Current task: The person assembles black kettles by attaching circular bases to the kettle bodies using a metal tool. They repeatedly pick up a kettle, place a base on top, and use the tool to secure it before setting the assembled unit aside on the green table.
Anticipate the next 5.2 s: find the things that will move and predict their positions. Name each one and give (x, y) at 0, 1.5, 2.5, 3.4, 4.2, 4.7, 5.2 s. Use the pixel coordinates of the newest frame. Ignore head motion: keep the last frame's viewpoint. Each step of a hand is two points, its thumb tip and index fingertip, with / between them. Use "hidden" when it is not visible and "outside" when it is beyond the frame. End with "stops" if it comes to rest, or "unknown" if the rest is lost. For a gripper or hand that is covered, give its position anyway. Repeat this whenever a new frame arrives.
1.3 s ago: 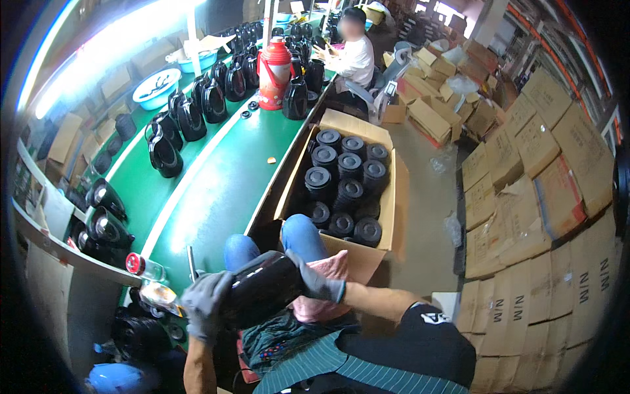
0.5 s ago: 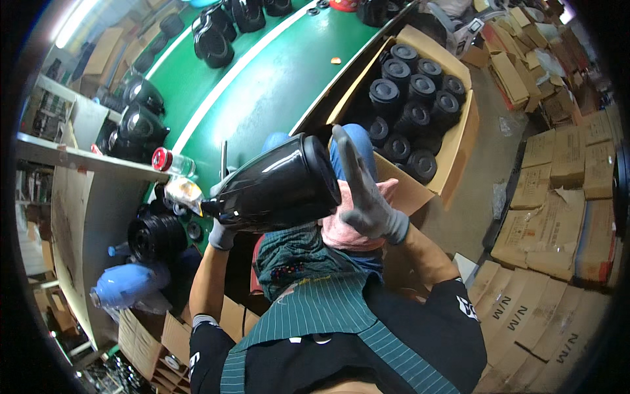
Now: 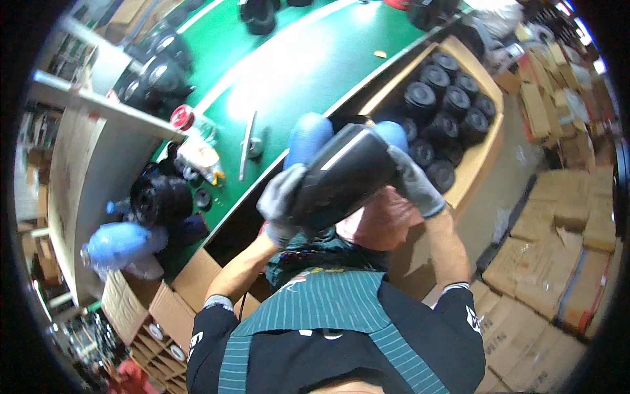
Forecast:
black kettle: (340, 177) (333, 215) (333, 215) (341, 164) (231, 38) (236, 24) (236, 24)
black kettle: (169, 49) (169, 49) (169, 49) (169, 49) (169, 49) (180, 45) (174, 9)
metal T-handle wrench: (249, 146) (335, 181) (330, 184) (236, 137) stops
left hand: (311, 192)/(303, 168) (340, 202)/(314, 154) (362, 126)/(360, 151) (251, 153)/(227, 135) (228, 36)/(215, 29) (179, 47)/(175, 39) (162, 27)/(164, 15)
right hand: (390, 151)/(368, 139) (361, 136)/(338, 141) (350, 247)/(352, 245) (360, 178)/(374, 139) (289, 111)/(285, 109) (289, 122)/(288, 119) (291, 101)/(289, 99)

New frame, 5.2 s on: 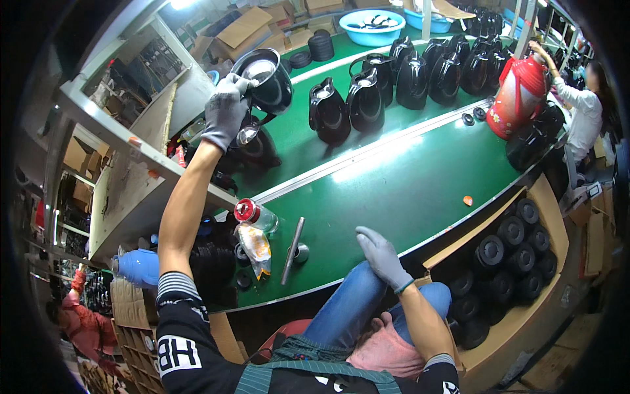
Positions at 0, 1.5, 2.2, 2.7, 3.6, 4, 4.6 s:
black kettle: (264, 82) (341, 292) (330, 268) (344, 334) (356, 351) (359, 338) (355, 347)
round black kettle base: (474, 332) (474, 332) (488, 320) (392, 363) (408, 365) (413, 348) (403, 350)
left hand: (247, 97)/(252, 85) (319, 283)/(330, 271) (304, 278)/(313, 273) (349, 324)/(366, 306) (323, 333)/(342, 326) (324, 316)/(334, 298) (327, 339)/(344, 333)
right hand: (360, 237)/(360, 229) (441, 339)/(437, 329) (465, 324)/(504, 307) (370, 381)/(412, 330) (427, 345)/(406, 335) (414, 345)/(421, 311) (398, 325)/(389, 310)

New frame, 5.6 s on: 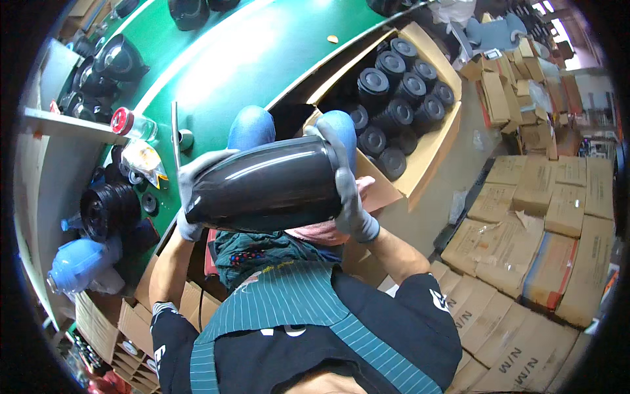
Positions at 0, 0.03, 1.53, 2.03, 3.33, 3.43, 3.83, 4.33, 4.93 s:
black kettle: (264, 185) (265, 185) (275, 207) (271, 209) (275, 221) stops
metal T-handle wrench: (178, 138) (178, 138) (175, 132) (177, 131) (275, 194) (273, 200) (272, 207) (268, 197) (280, 176)
round black kettle base: (333, 177) (334, 176) (266, 185) (261, 188) (277, 209) (277, 212) (273, 220) (272, 210) (270, 206)
left hand: (231, 180)/(231, 153) (229, 180)/(228, 152) (185, 141)/(166, 126) (182, 142)/(169, 129) (273, 222)/(250, 169) (262, 215)/(248, 169) (251, 149)/(268, 142) (268, 129)/(291, 150) (322, 125)/(334, 142)
right hand: (341, 173)/(318, 128) (344, 162)/(317, 130) (251, 195)/(253, 165) (248, 196)/(251, 166) (305, 162)/(274, 149) (316, 173)/(286, 161) (316, 232)/(305, 236) (286, 260)/(303, 251) (248, 259)/(259, 241)

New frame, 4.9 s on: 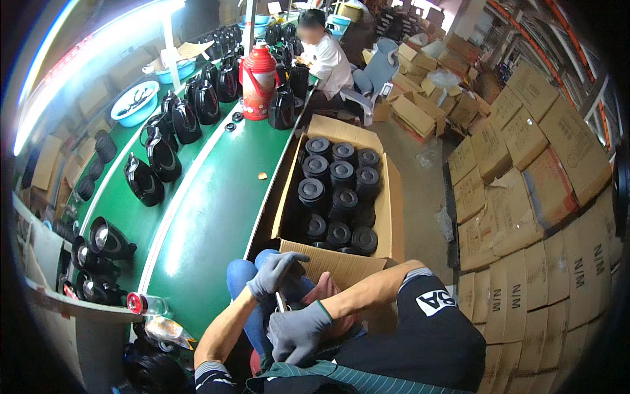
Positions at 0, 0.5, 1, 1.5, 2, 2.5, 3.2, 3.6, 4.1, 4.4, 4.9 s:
metal T-handle wrench: (282, 302) (280, 327) (275, 318) (264, 312) (254, 307) (265, 319) (286, 310) (282, 310) (293, 310) (287, 305) (278, 311)
round black kettle base: (286, 326) (284, 325) (280, 323) (277, 322) (273, 320) (278, 329) (292, 323) (290, 322) (297, 324) (293, 325) (285, 325)
left hand: (290, 253)/(305, 258) (186, 265)/(188, 262) (280, 323)/(269, 328) (271, 316)/(261, 319) (281, 321)/(261, 334) (274, 332)/(252, 337) (275, 313)/(268, 308) (264, 294)/(265, 300) (282, 287)/(273, 294) (276, 294)/(267, 299) (258, 291)/(260, 284)
right hand: (290, 367)/(292, 353) (267, 252)/(228, 271) (258, 252)/(226, 270) (257, 249)/(223, 260) (232, 268)/(226, 281) (261, 268)/(277, 281) (335, 275)/(341, 299) (324, 290)/(327, 295) (337, 317)/(347, 325) (342, 317)/(337, 324) (329, 291)/(321, 311)

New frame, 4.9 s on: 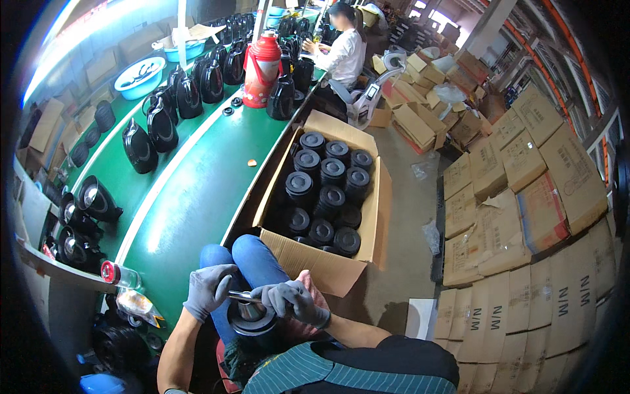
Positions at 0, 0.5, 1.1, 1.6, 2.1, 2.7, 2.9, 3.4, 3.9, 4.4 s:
black kettle: (256, 327) (256, 327) (256, 327) (258, 322) (259, 322) (254, 322) (255, 320) (257, 316) (247, 257) (161, 174)
metal T-handle wrench: (246, 299) (245, 298) (248, 300) (171, 265) (165, 269) (165, 276) stops
left hand: (229, 277)/(233, 270) (228, 275)/(232, 268) (243, 281)/(243, 284) (178, 274)/(161, 263) (174, 279)/(153, 265) (214, 321)/(225, 292) (211, 318)/(225, 292) (212, 312)/(231, 300) (255, 321)/(200, 284) (161, 187)/(145, 170)
right hand: (300, 286)/(290, 306) (302, 288)/(285, 301) (288, 290)/(264, 295) (260, 337)/(254, 294) (278, 353)/(263, 306) (282, 358)/(261, 303) (283, 358)/(260, 296) (270, 358)/(272, 261) (296, 220)/(254, 225) (208, 195)/(199, 211)

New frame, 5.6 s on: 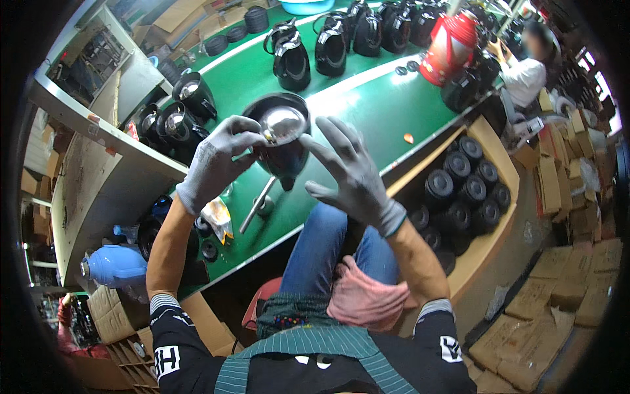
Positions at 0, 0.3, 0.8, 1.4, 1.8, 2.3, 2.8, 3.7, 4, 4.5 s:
black kettle: (280, 136) (335, 229) (326, 254) (285, 233) (298, 223) (306, 221) (316, 227) stops
round black kettle base: (440, 184) (440, 184) (440, 184) (435, 183) (423, 193) (379, 216) stops
left hand: (253, 157)/(261, 142) (264, 238)/(268, 201) (285, 243)/(295, 220) (292, 228)/(305, 223) (284, 231)/(299, 228) (287, 236)/(299, 229) (294, 240)/(306, 232) (295, 241)/(304, 229) (296, 242)/(305, 230) (300, 239)/(304, 224)
right hand: (312, 182)/(306, 139) (350, 270)/(361, 252) (379, 302)/(385, 271) (418, 191)/(442, 175) (411, 212)/(433, 189) (356, 235)/(389, 207) (362, 236)/(396, 209) stops

